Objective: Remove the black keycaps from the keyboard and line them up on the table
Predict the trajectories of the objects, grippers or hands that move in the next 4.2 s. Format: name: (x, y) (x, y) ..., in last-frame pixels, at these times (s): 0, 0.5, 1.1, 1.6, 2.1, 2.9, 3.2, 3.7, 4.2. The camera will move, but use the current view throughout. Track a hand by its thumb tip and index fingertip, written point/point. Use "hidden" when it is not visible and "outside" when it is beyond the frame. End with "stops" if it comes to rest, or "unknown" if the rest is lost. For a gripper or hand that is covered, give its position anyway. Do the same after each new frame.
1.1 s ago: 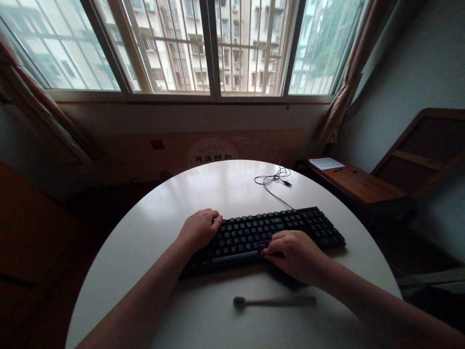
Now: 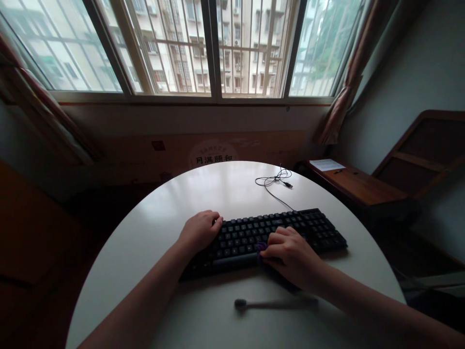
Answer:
purple cloth: (279, 273) (282, 276) (266, 283) (237, 289) (274, 284) (276, 284) (277, 281) (246, 297) (274, 282)
right hand: (263, 257)/(264, 262) (267, 258)/(267, 261) (249, 263)/(254, 269) (221, 270)/(229, 274) (257, 260)/(263, 267) (257, 259)/(263, 266) (260, 258)/(259, 263) (221, 269)/(226, 276) (264, 259)/(265, 267)

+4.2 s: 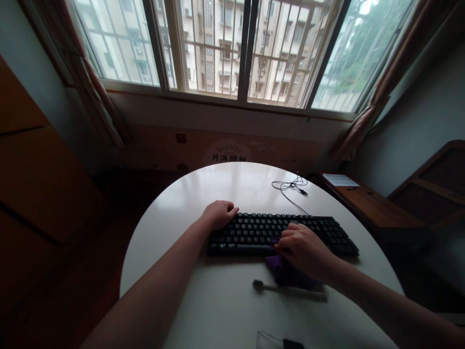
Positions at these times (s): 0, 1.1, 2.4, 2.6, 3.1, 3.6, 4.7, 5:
purple cloth: (288, 270) (248, 274) (242, 270) (239, 269) (243, 270) hidden (230, 269) (230, 271)
right hand: (280, 250)/(280, 256) (239, 251)/(241, 256) (237, 249)/(239, 254) (234, 250)/(237, 254) (242, 248)/(240, 253) unknown

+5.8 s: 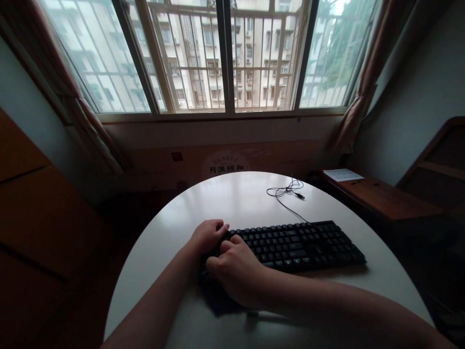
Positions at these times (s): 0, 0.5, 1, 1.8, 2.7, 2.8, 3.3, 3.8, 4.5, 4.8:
purple cloth: (220, 299) (220, 297) (214, 301) (218, 307) (216, 304) (217, 303) (245, 300) (305, 293) (384, 292) (390, 286)
right hand: (212, 274)/(215, 275) (206, 271)/(208, 277) (203, 278)/(208, 285) (201, 291)/(204, 293) (200, 289)/(204, 290) (202, 292)/(205, 292) (242, 286)/(241, 288) (300, 276)/(294, 280) (367, 271)/(364, 274) (386, 273)/(371, 271)

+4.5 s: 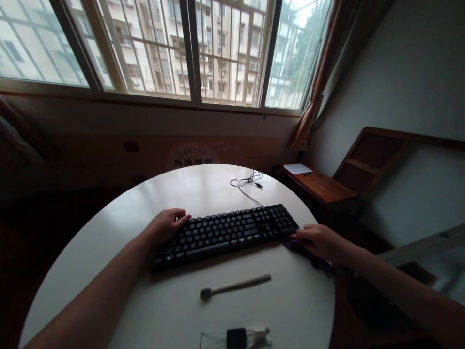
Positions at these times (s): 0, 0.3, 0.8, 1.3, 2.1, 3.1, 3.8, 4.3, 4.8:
purple cloth: (308, 254) (312, 249) (314, 246) (294, 224) (301, 233) (257, 204) (223, 236) (212, 262) (229, 271)
left hand: (191, 217)/(180, 226) (190, 216)/(180, 225) (190, 216)/(181, 226) (196, 216)/(195, 217) (205, 221)/(203, 213) (188, 211)/(189, 213) (208, 242)/(211, 243) (206, 269)/(197, 275) (225, 282)/(218, 276)
right hand: (299, 241)/(297, 244) (311, 241)/(303, 241) (314, 236)/(304, 230) (285, 202)/(285, 203) (294, 223)/(299, 220) (269, 176)/(268, 177) (238, 232)/(234, 233) (242, 308)/(249, 295) outside/(253, 320)

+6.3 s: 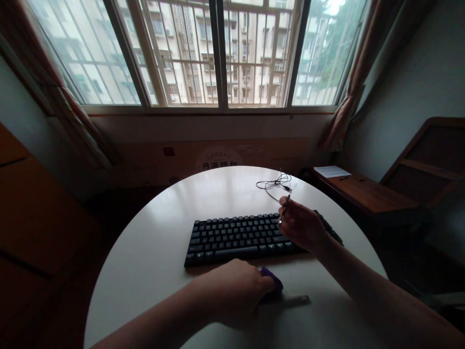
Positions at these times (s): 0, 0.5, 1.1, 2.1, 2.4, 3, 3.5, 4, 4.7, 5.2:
purple cloth: (270, 286) (252, 296) stops
wire keycap puller with black grip: (286, 205) (276, 209) (201, 200) (197, 210) (199, 209) (197, 213) (198, 211) (202, 205) (216, 183) (323, 192)
black keycap: (197, 222) (197, 222) (197, 222) (197, 222) (197, 222) (197, 222) (197, 222) (196, 218) (193, 209) (217, 216)
left hand: (258, 312)/(265, 303) (217, 215)/(208, 224) (197, 211)/(196, 215) (191, 227)/(191, 231) (191, 227)/(195, 228) (192, 228)/(195, 230) (196, 226)/(195, 230) (197, 222)/(198, 221) (194, 211)/(195, 209) (217, 217)/(219, 214)
right hand: (289, 203)/(284, 206) (276, 204)/(271, 209) (197, 196)/(200, 203) (191, 217)/(192, 218) (192, 214)/(195, 216) (192, 217)/(194, 218) (193, 216)/(195, 217) (195, 209)/(198, 210) (210, 180)/(213, 188) (316, 186)/(314, 189)

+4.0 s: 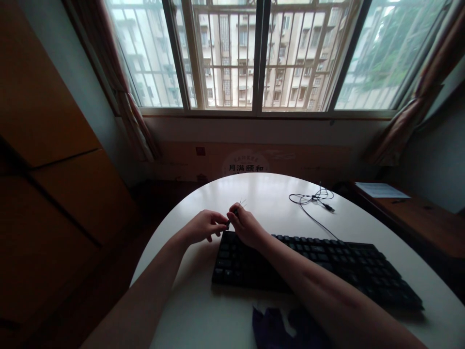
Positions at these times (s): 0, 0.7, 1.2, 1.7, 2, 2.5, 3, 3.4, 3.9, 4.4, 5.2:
black wired keyboard: (309, 267) (309, 267) (309, 267) (306, 278) (307, 286) stops
wire keycap puller with black grip: (235, 212) (255, 192) (389, 221) (370, 233) (371, 236) (373, 232) (374, 229) (373, 230) (372, 230) (351, 208) (244, 230)
black keycap: (228, 225) (225, 215) (249, 227) (245, 230) (245, 238) (230, 204) stops
left hand: (229, 229)/(229, 228) (227, 218)/(227, 214) (249, 227)/(250, 224) (245, 232)/(245, 229) (243, 240)/(243, 237) (232, 206)/(231, 204) (232, 201)/(232, 200) (232, 201)/(232, 197) (232, 200)/(231, 195) (220, 195)/(222, 200) (243, 211)/(234, 226)
right hand: (229, 215)/(230, 216) (248, 188)/(250, 196) (377, 212)/(372, 214) (364, 222)/(358, 227) (366, 228)/(358, 233) (372, 224)/(366, 229) (372, 222)/(368, 227) (370, 223)/(367, 227) (371, 222)/(366, 227) (359, 203)/(346, 209) (239, 229)/(239, 236)

